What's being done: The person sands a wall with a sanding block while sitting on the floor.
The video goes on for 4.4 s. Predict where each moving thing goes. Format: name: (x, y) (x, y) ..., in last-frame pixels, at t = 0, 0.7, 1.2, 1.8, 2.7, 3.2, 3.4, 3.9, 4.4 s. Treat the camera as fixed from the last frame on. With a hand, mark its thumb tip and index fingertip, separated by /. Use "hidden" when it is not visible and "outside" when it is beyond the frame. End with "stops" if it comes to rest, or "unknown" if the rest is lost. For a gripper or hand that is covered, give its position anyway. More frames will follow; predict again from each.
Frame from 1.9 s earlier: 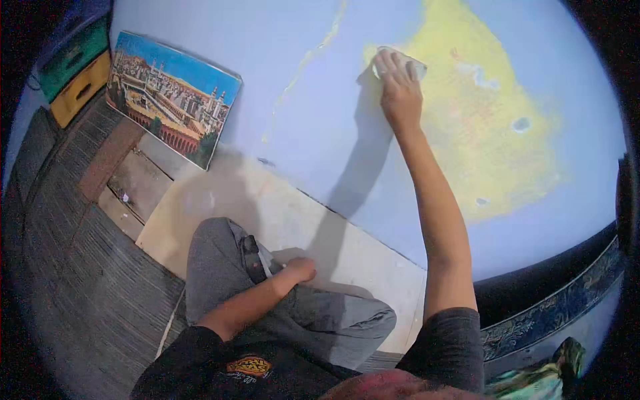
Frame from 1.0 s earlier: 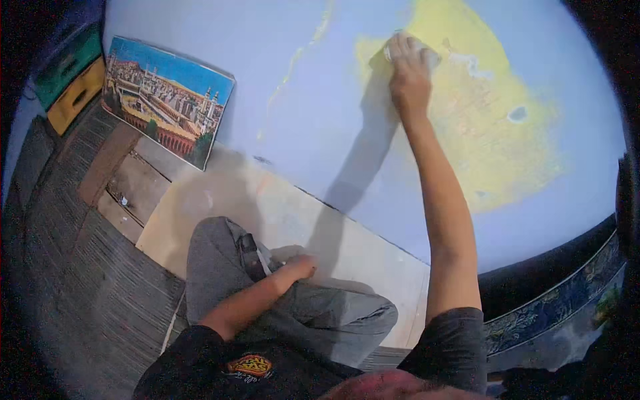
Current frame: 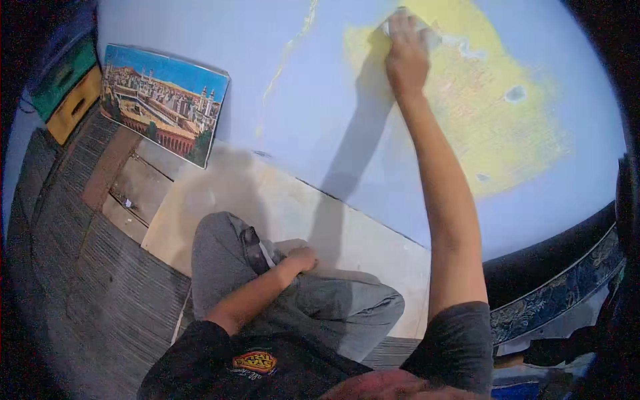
grey sandpaper pad: (412, 31) (438, 21) (376, 36) (456, 20) (446, 29) (375, 39) (368, 38) (450, 13) (380, 41)
right hand: (398, 37)/(393, 15) (429, 34)/(414, 9) (367, 47)/(360, 23) (438, 13)/outside (436, 35)/(427, 12) (368, 51)/(361, 28) (369, 50)/(350, 29) (433, 20)/outside (379, 48)/(363, 27)

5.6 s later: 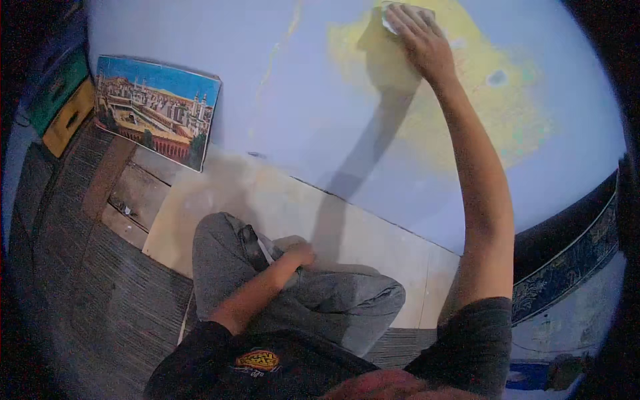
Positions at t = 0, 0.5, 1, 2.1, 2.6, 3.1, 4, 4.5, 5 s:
grey sandpaper pad: (408, 19) (363, 44) (329, 223) (330, 244) (323, 243) (273, 232) (281, 224) (268, 226) (270, 225)
left hand: (312, 257)/(307, 255) (312, 259)/(308, 258) (314, 255)/(308, 252) (300, 255)/(293, 252) (291, 217)/(286, 214) (236, 201)/(234, 198) (250, 197)/(248, 202) (252, 233)/(239, 232) (253, 237)/(240, 235)
right hand: (403, 30)/(388, 9) (358, 54)/(348, 33) (336, 227)/(339, 227) (329, 242)/(331, 242) (323, 243)/(325, 240) (275, 235)/(276, 226) (283, 223)/(285, 216) (268, 225)/(267, 218) (270, 227)/(268, 218)

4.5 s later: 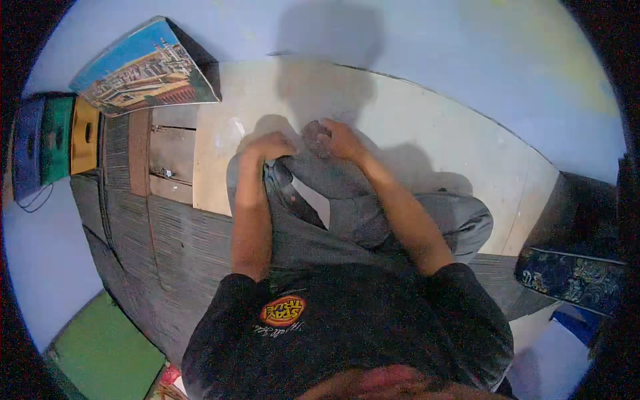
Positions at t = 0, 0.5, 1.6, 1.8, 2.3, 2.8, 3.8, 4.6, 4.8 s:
grey sandpaper pad: (318, 138) (321, 135) (321, 116) (289, 128) (304, 109) (321, 109) (299, 88) (345, 81) (352, 84)
left hand: (298, 152)/(286, 152) (300, 159)/(286, 156) (276, 90)/(276, 91) (277, 87)/(277, 91) (280, 87)/(281, 91) (269, 85)/(271, 88) (275, 87)/(277, 89) (277, 88)/(277, 90) (282, 86)/(283, 88)
right hand: (317, 138)/(315, 126) (321, 138)/(318, 125) (325, 118)/(325, 110) (297, 122)/(293, 111) (310, 109)/(312, 104) (322, 107)/(328, 102) (304, 86)/(307, 80) (343, 77)/(353, 74) (351, 81)/(358, 78)

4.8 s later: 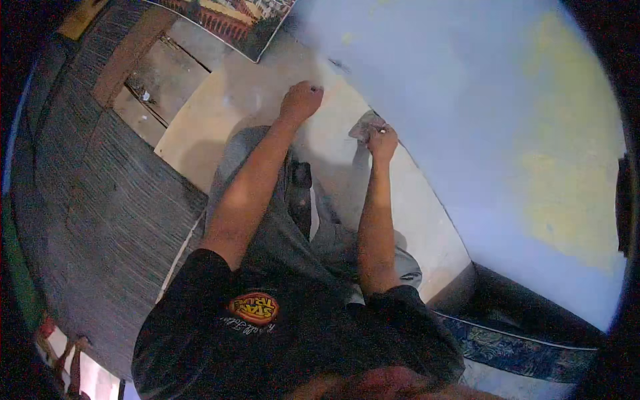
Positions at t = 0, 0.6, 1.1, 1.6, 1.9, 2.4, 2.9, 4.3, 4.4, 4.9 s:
grey sandpaper pad: (367, 127) (357, 134) (348, 129) (320, 136) (347, 133) (350, 139) (353, 144) (329, 170) (338, 157) (355, 210)
right hand: (369, 125)/(374, 126) (360, 130)/(365, 129) (353, 128)/(359, 126) (328, 135)/(331, 130) (350, 137)/(353, 132) (353, 143)/(354, 140) (355, 152)/(358, 138) (340, 170)/(335, 160) (347, 165)/(344, 153) (361, 211)/(358, 206)

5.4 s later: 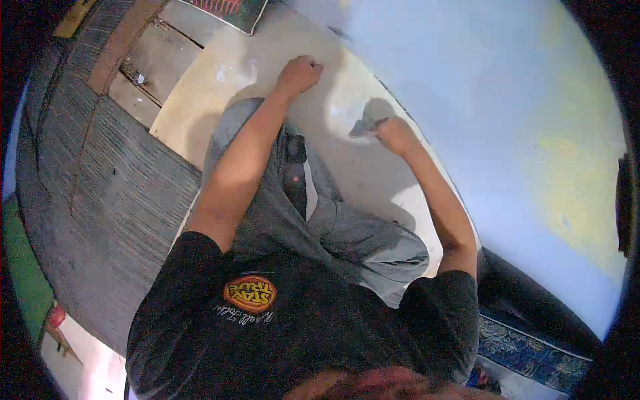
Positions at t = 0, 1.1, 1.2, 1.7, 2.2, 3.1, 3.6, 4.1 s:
grey sandpaper pad: (365, 129) (361, 134) (368, 134) (402, 212) (387, 157) (411, 172) (414, 190) (453, 195)
right hand: (382, 137)/(379, 136) (373, 137)/(373, 134) (380, 140)/(380, 137) (402, 212)/(400, 210) (398, 157)/(393, 157) (414, 177)/(408, 173) (416, 195)/(418, 191) (450, 197)/(454, 194)

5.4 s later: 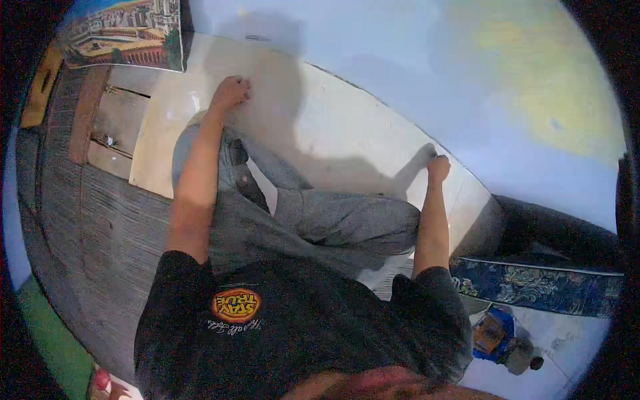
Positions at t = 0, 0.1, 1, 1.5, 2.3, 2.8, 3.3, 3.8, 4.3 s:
grey sandpaper pad: (432, 153) (431, 150) (407, 131) (407, 122) (383, 101) (376, 111) (334, 103) (355, 125) (385, 148)
left hand: (250, 84)/(248, 85) (249, 84)/(247, 85) (257, 84)/(253, 89) (253, 83)/(252, 89) (256, 85)/(253, 87) (259, 84)/(256, 92) (254, 85)/(250, 85) (266, 78)/(262, 85) (266, 75)/(264, 76)
right hand: (433, 156)/(437, 161) (430, 150)/(436, 154) (403, 135)/(406, 131) (401, 125)/(408, 121) (383, 112)/(387, 110) (374, 118)/(377, 110) (342, 111)/(342, 99) (368, 133)/(370, 130) (385, 143)/(391, 146)

